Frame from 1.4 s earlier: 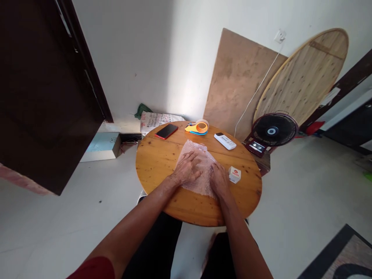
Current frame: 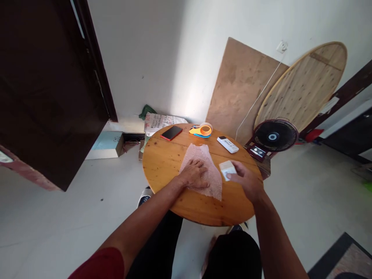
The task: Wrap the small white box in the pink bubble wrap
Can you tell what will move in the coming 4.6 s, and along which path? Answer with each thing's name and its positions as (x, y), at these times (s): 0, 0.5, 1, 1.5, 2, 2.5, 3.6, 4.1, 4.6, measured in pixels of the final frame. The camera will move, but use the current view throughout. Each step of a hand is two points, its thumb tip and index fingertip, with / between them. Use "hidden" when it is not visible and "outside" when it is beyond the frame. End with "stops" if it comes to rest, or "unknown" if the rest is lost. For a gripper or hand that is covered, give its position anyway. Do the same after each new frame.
small white box: (227, 170) (213, 167) (206, 169) (203, 169) (203, 169) (203, 169) (207, 170) stops
pink bubble wrap sheet: (202, 170) (202, 169) (202, 170) (201, 171) (201, 171) (201, 171) (202, 170) (205, 165) (207, 163)
left hand: (208, 186)/(208, 170) (208, 185)/(210, 168) (193, 166)/(196, 166) (195, 165)/(197, 165) (194, 165)/(197, 164) (194, 165)/(197, 165) (196, 188)/(194, 189) (201, 171)/(201, 171) (201, 164)/(201, 163)
right hand: (227, 175)/(224, 163) (213, 168)/(211, 161) (207, 175)/(207, 163) (204, 175)/(204, 164) (205, 175)/(205, 162) (205, 174)/(205, 164) (206, 173)/(205, 163) (220, 163)/(212, 161) (214, 167)/(212, 166)

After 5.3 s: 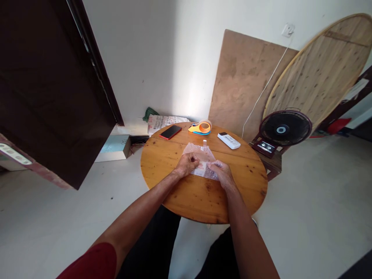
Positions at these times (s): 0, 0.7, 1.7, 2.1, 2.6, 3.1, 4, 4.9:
left hand: (200, 162)/(197, 163) (199, 164)/(197, 164) (190, 164)/(188, 164) (191, 165)/(181, 157) (188, 164)/(187, 166) (199, 164)/(199, 166) (201, 170)/(203, 172) (202, 171)/(199, 174)
right hand: (209, 165)/(209, 165) (210, 164)/(209, 161) (200, 168)/(199, 167) (201, 168)/(199, 167) (201, 168)/(199, 167) (202, 168)/(201, 165) (206, 168)/(205, 161) (216, 171)/(217, 174)

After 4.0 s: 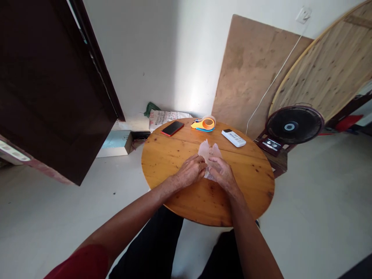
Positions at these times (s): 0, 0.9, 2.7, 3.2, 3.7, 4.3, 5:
left hand: (205, 169)/(206, 171) (206, 171)/(203, 174) (205, 172)/(205, 173) (202, 170)/(206, 167) (201, 170)/(205, 172) (196, 168)/(200, 167) (203, 167)/(199, 169)
right hand: (210, 168)/(209, 160) (220, 171)/(221, 173) (214, 165)/(212, 162) (208, 160)/(207, 160) (207, 161)/(205, 161) (205, 169)/(203, 157) (209, 164)/(208, 154)

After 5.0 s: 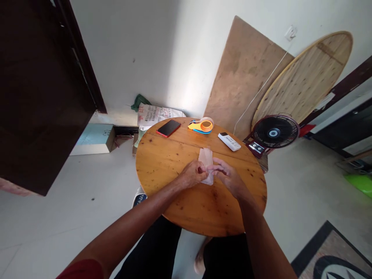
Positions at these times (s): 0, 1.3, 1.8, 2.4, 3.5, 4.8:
pink bubble wrap sheet: (206, 166) (207, 164) (206, 164) (208, 162) (206, 171) (207, 176)
left hand: (207, 174)/(203, 176) (206, 175)/(211, 168) (206, 175)/(211, 169) (205, 175)/(211, 169) (205, 173)/(203, 166) (206, 179)/(206, 174)
right hand: (215, 172)/(212, 160) (207, 154)/(210, 158) (206, 157)/(207, 158) (210, 153)/(209, 155) (212, 171)/(210, 169) (212, 183)/(208, 177)

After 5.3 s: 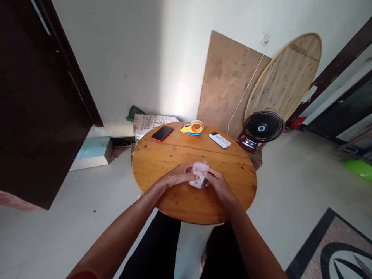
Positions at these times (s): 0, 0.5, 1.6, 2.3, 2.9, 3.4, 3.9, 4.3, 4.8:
right hand: (205, 172)/(200, 173) (204, 172)/(202, 168) (203, 175)/(203, 167) (205, 174)/(202, 168) (206, 175)/(204, 167) (206, 175)/(201, 173) stops

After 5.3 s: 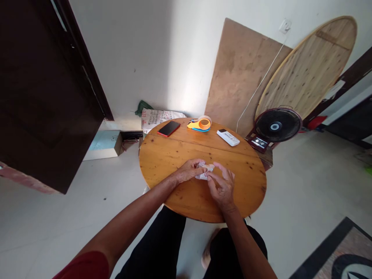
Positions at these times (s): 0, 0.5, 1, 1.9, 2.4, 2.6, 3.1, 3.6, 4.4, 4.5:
left hand: (208, 171)/(208, 167) (208, 172)/(208, 167) (209, 172)/(207, 163) (203, 165)/(204, 162) (202, 163)/(204, 161) (200, 161)/(201, 157) (203, 166)/(201, 156) (203, 166)/(201, 154) (203, 165)/(203, 157) (203, 165)/(203, 158)
right hand: (211, 177)/(208, 172) (207, 176)/(211, 167) (207, 175)/(210, 168) (207, 175)/(205, 167) (209, 175)/(206, 169) (212, 174)/(209, 169) (215, 172)/(215, 165) (209, 158)/(208, 157) (208, 166)/(204, 166) (209, 166)/(204, 165)

